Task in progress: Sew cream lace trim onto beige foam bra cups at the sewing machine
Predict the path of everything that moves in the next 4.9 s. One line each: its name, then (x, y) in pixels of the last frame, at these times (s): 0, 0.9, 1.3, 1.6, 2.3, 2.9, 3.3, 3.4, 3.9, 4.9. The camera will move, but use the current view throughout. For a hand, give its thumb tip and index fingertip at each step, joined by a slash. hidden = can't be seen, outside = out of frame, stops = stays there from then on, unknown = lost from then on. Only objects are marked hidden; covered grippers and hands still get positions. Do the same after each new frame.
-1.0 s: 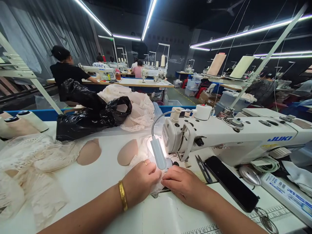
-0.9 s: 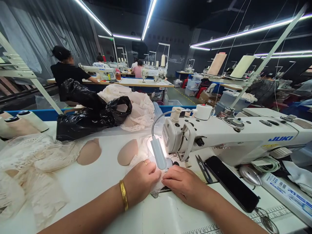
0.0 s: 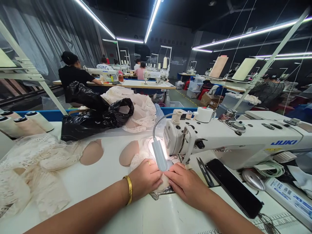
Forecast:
beige foam bra cup covered with cream lace: (153, 169) (155, 164) (154, 166) (152, 188) outside outside (147, 232) (148, 231) (151, 224) (169, 195)
right hand: (172, 179)/(165, 178) (172, 177)/(167, 178) (172, 177)/(166, 178) (156, 189)/(158, 178) outside/(151, 208) (158, 227)/(162, 188) (160, 225)/(164, 185) (159, 224)/(164, 184) (159, 222)/(169, 182) (177, 176)/(168, 181)

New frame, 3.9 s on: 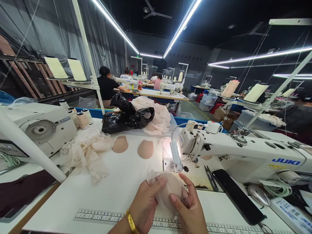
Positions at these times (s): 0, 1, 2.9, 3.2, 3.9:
beige foam bra cup covered with cream lace: (168, 192) (179, 185) (176, 171) (176, 172) (172, 169)
left hand: (168, 175)/(173, 175) (168, 182)/(174, 190) (168, 168)/(170, 171) (169, 170)/(171, 172) (171, 181)/(166, 174)
right hand: (174, 191)/(180, 174) (186, 172)/(178, 175) (191, 167)/(185, 166) (192, 167)/(186, 166) (184, 172)/(180, 178)

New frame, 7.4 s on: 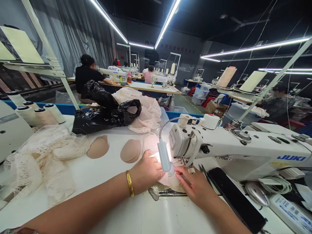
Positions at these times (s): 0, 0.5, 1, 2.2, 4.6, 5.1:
beige foam bra cup covered with cream lace: (165, 173) (163, 170) (156, 155) (150, 153) hidden hidden
black thread snips: (204, 174) (204, 174) (204, 174) (204, 174) (204, 174) (201, 166)
left hand: (156, 171)/(156, 177) (162, 183)/(158, 188) (161, 169)/(158, 173) (164, 170)/(164, 174) (31, 145)/(30, 139) unknown
right hand: (180, 175)/(174, 174) (178, 185)/(171, 190) (176, 177)/(169, 177) (177, 176)/(169, 174) unknown

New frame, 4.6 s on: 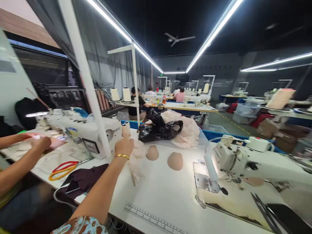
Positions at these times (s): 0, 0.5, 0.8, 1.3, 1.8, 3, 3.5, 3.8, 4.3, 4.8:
black thread snips: (263, 211) (250, 190) (230, 184) (216, 214) (243, 215) outside stops
cream lace piece: hidden hidden hidden hidden (200, 192) (207, 208) (205, 211) (206, 210) (207, 201) (206, 217)

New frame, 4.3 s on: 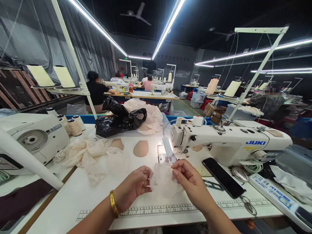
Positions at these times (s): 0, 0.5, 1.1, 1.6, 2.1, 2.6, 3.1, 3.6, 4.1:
cream lace piece: (164, 181) (162, 194) (154, 189) (157, 193) (155, 190) (162, 170) (166, 166) stops
beige foam bra cup: (117, 145) (117, 145) (135, 160) (156, 178) (156, 181) (161, 168) (167, 166) stops
left hand: (154, 176)/(152, 175) (163, 196)/(156, 192) (125, 143)/(122, 140) (153, 170)/(150, 170) (161, 183)/(159, 176) (158, 178)/(157, 179) (163, 165)/(161, 172) (163, 165)/(164, 170) (167, 162)/(169, 166)
right hand: (174, 168)/(172, 170) (172, 180)/(169, 183) (165, 170)/(165, 175) (171, 165)/(167, 169) (171, 176)/(167, 170) (170, 169)/(167, 172) (179, 168)/(171, 170) (178, 168)/(170, 170) (177, 166)/(171, 165)

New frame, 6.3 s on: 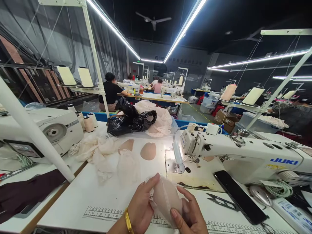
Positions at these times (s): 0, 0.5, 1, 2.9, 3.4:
cream lace piece: (165, 197) (183, 206) (181, 195) (182, 178) (183, 173)
beige foam bra cup: (168, 198) (180, 197) (179, 178) (176, 167) (175, 165)
left hand: (161, 173)/(164, 182) (177, 210)/(178, 212) (172, 186)/(173, 190) unknown
right hand: (175, 205)/(175, 188) (184, 190)/(180, 181) (187, 172)/(180, 174) (193, 174)/(183, 173) (197, 170)/(186, 166)

